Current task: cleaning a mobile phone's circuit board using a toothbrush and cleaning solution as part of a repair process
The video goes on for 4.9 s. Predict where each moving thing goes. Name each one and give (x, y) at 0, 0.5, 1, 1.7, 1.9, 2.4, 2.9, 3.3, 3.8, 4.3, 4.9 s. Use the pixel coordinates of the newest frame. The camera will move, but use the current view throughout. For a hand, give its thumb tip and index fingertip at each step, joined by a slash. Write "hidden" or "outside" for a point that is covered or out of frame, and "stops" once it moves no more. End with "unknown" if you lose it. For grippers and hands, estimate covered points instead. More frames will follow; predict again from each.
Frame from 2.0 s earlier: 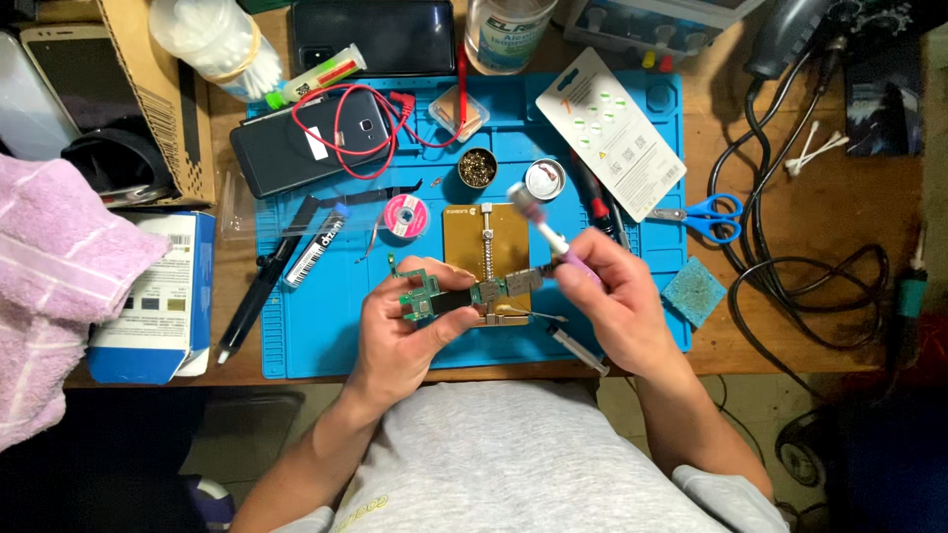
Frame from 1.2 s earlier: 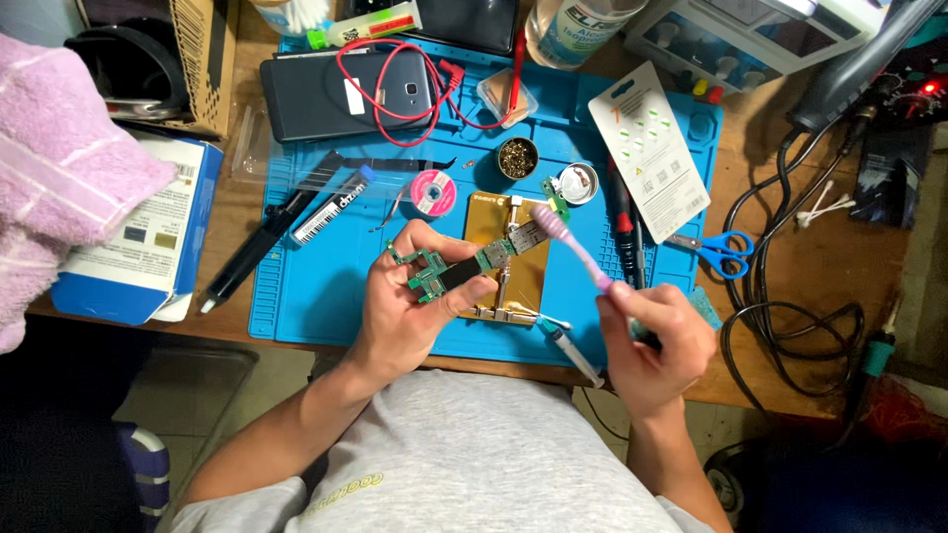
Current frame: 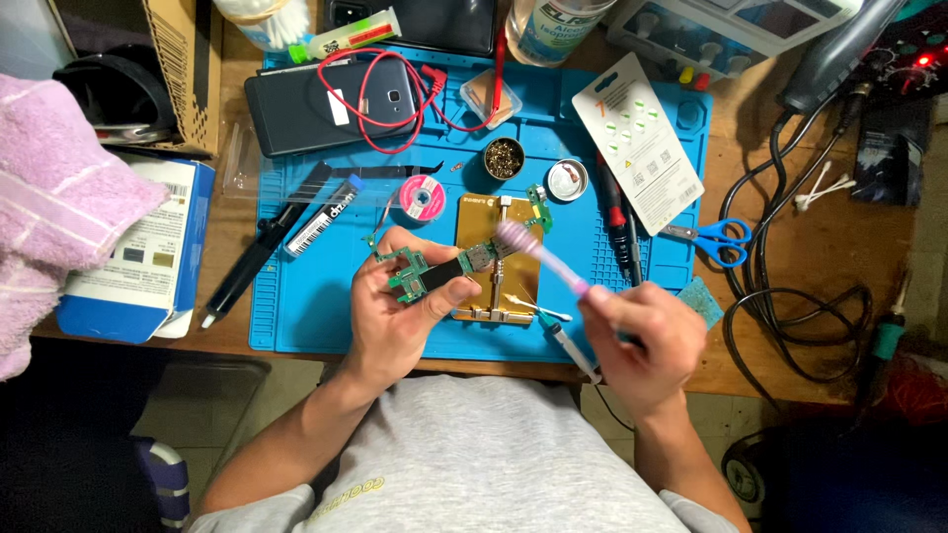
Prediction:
pink and white toothbrush: (572, 281) (621, 259) (569, 254) (602, 292) (595, 295) (588, 292) (602, 273) (602, 281) (615, 271) (597, 289) (546, 303)
green phone circuit board: (467, 262) (473, 271) (464, 295) (431, 293) (429, 292) (432, 300) (431, 300) (431, 298) (435, 299) (431, 295) (441, 294)
left hand: (454, 282)/(434, 256) (458, 289)/(447, 262) (512, 327)/(506, 279) (486, 299)/(481, 269) (490, 304)/(483, 275) (491, 309)/(484, 280) (498, 314)/(490, 283) (498, 312)/(492, 279) (493, 309)/(488, 282) (486, 304)/(477, 273) (497, 308)/(485, 276)
right hand: (586, 300)/(590, 298) (629, 286)/(627, 260) (545, 290)/(552, 310) (626, 290)/(610, 295) (619, 290)/(613, 301) (599, 293)/(603, 291) (613, 278)/(616, 277) (608, 284)/(615, 288) (631, 265)/(644, 279) (609, 287)/(621, 288) (559, 311)/(571, 299)

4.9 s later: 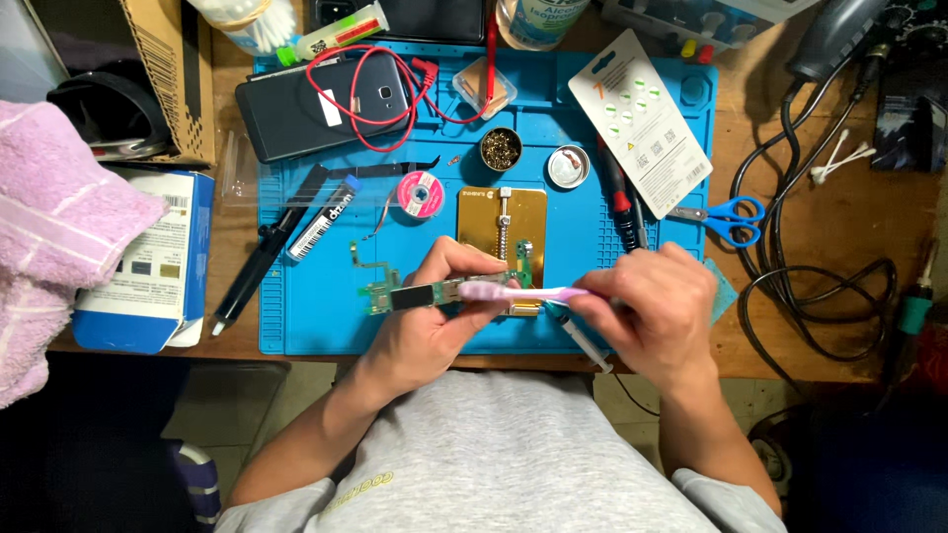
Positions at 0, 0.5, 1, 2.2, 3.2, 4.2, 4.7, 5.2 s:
pink and white toothbrush: (551, 295) (530, 292) (508, 305) (502, 298) (496, 313) (516, 272) (553, 226) (562, 267)
green phone circuit board: (444, 292) (438, 288) (427, 282) (436, 285) (474, 302) (486, 323) (479, 319) (497, 242)
left hand: (502, 302)/(488, 270) (502, 298)/(490, 265) (484, 279)/(467, 250) (497, 283)/(477, 256) (527, 316)/(518, 287) (530, 357)/(538, 331) (526, 353)/(527, 319) (502, 317)/(494, 276)
right hand: (565, 302)/(578, 289) (547, 302)/(558, 290) (513, 313)/(534, 303) (512, 305)/(534, 300) (511, 325)/(538, 308) (531, 283)/(550, 265) (565, 242)/(567, 238) (548, 312)/(557, 308)

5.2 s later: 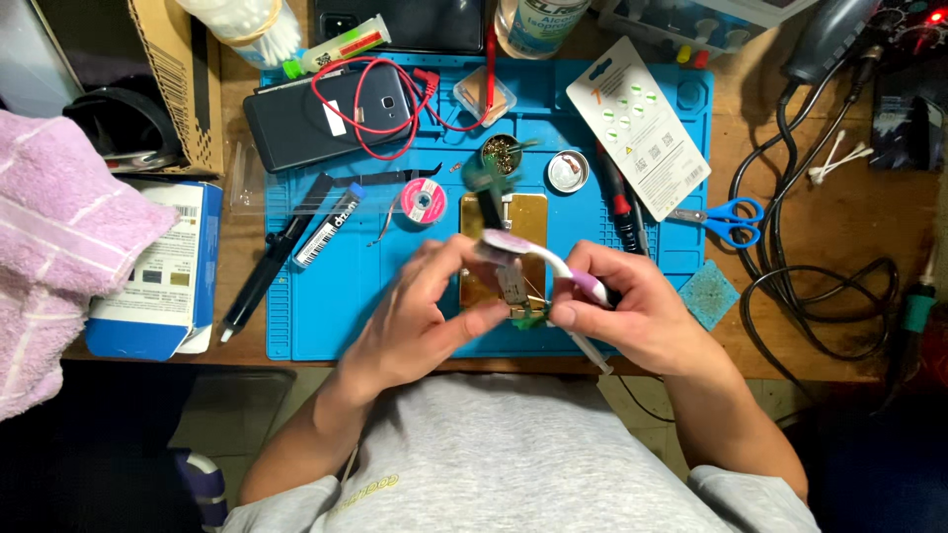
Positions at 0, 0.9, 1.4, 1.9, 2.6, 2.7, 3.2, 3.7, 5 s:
pink and white toothbrush: (563, 268) (563, 271) (568, 292) (586, 252) (584, 238) (589, 236) (599, 251) (602, 266) (581, 310)
green phone circuit board: (499, 244) (489, 261) (498, 276) (495, 293) (499, 299) (495, 301) (494, 295) (492, 298) (462, 254)
left hand: (505, 318)/(496, 277) (527, 366)/(470, 193) (532, 379)/(477, 219) (525, 397)/(475, 232) (518, 408)/(473, 242) (509, 413)/(460, 240) (511, 409)/(465, 239) (511, 413)/(463, 241) (515, 357)/(431, 199)
right hand: (550, 312)/(559, 308) (580, 293)/(559, 301) (587, 304)/(585, 284) (607, 261)/(608, 244) (605, 250)/(607, 234) (604, 244)/(610, 239) (615, 263)/(619, 257) (620, 276)/(617, 271) (597, 302)/(593, 293)

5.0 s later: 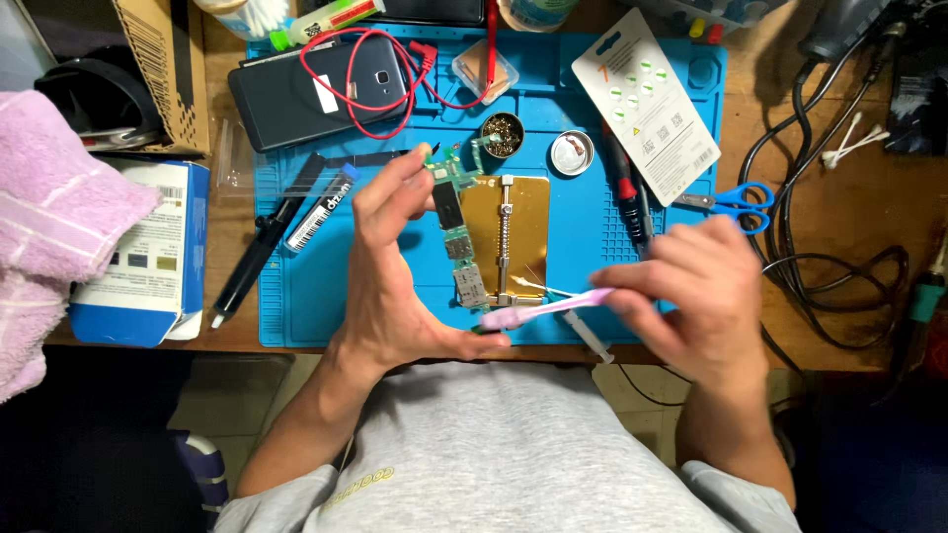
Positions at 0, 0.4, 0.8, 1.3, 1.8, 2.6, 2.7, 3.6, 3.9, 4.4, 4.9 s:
pink and white toothbrush: (582, 301) (591, 293) (582, 292) (580, 273) (565, 271) (614, 224) (584, 246) (599, 236) (590, 251) (582, 242) (592, 241)
green phone circuit board: (458, 241) (454, 251) (466, 261) (490, 269) (498, 272) (504, 281) (505, 284) (499, 291) stops
left hand: (512, 349)/(425, 182) (511, 357)/(423, 183) (510, 374)/(433, 197) (525, 377)/(463, 217) (528, 382)/(476, 228) (528, 388)/(484, 236) (529, 390)/(486, 235) (517, 394)/(473, 239) (514, 401)/(472, 237) stops
right hand: (600, 292)/(595, 283) (605, 283)/(599, 280) (607, 288)/(595, 266) (593, 268)/(611, 261) (579, 281)/(598, 256) (628, 220)/(639, 230) (593, 250)/(606, 244) (607, 234)/(625, 234) (604, 256)/(617, 251) (594, 242)/(609, 242) (605, 248)/(613, 244)

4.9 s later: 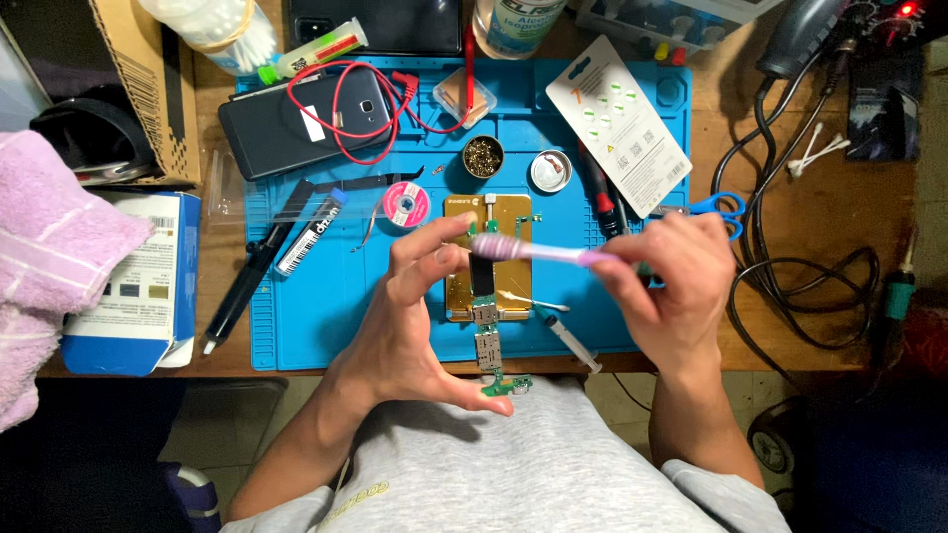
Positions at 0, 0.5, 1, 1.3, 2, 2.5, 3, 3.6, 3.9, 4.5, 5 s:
pink and white toothbrush: (575, 256) (600, 240) (602, 248) (596, 248) (606, 277) (568, 325) (557, 335) (585, 280) (555, 320) (588, 262) (583, 283)
green phone circuit board: (484, 305) (479, 302) (478, 305) (482, 307) (457, 266) (453, 264) (469, 282) (486, 306) (491, 307) (491, 310) (477, 297)
left hand: (506, 416)/(459, 256) (507, 416)/(464, 266) (505, 421)/(465, 275) (505, 425)/(467, 277) (507, 368)/(436, 210) (509, 365)/(432, 210) (511, 385)/(454, 230) (510, 416)/(461, 254) (513, 418)/(464, 257) (509, 422)/(465, 263) (506, 412)/(447, 248)
right hand: (587, 262)/(595, 258) (615, 238)/(621, 251) (617, 249)/(623, 254) (613, 251)/(618, 258) (632, 270)/(633, 275) (580, 329)/(589, 307) (571, 338)/(581, 311) (598, 283)/(619, 271) (569, 326)/(579, 306) (600, 271)/(618, 259) (595, 295)/(613, 278)

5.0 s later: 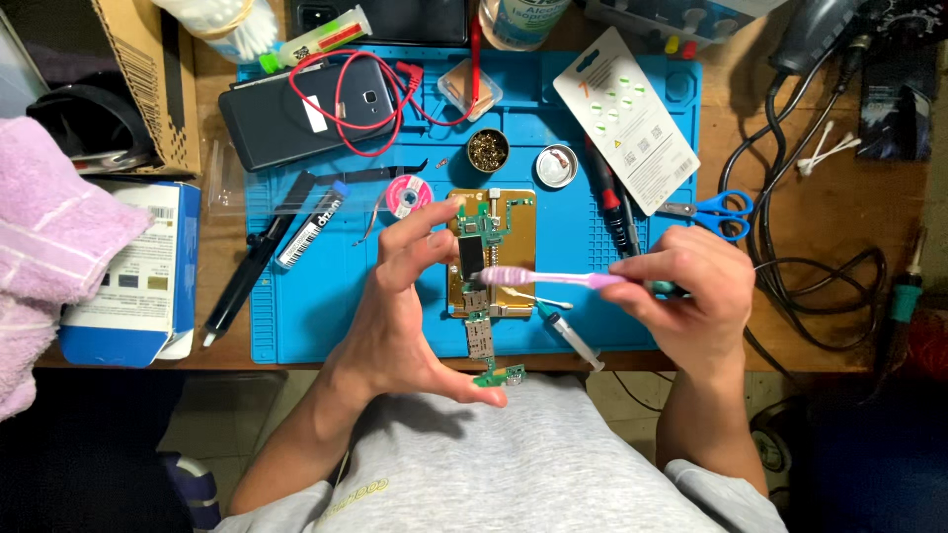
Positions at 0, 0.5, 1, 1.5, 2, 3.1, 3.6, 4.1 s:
pink and white toothbrush: (584, 278) (545, 299) (576, 290) (560, 328) (557, 336) (557, 347) (576, 323) (617, 254)
green phone circuit board: (476, 292) (483, 290) (478, 285) (473, 279) (459, 270) (459, 277) (470, 287) (473, 290)
left hand: (503, 407)/(445, 241) (512, 402)/(455, 244) (507, 394)/(448, 238) (514, 384)/(438, 227) (506, 378)/(422, 218) (508, 386)/(424, 226) (500, 388)/(422, 237) (463, 294)/(440, 222)
right hand: (595, 291)/(613, 274) (562, 309)/(575, 284) (598, 295)/(612, 276) (577, 335)/(583, 302) (573, 341)/(580, 312) (572, 357)/(585, 324) (587, 327)/(605, 301) (647, 256)/(628, 262)

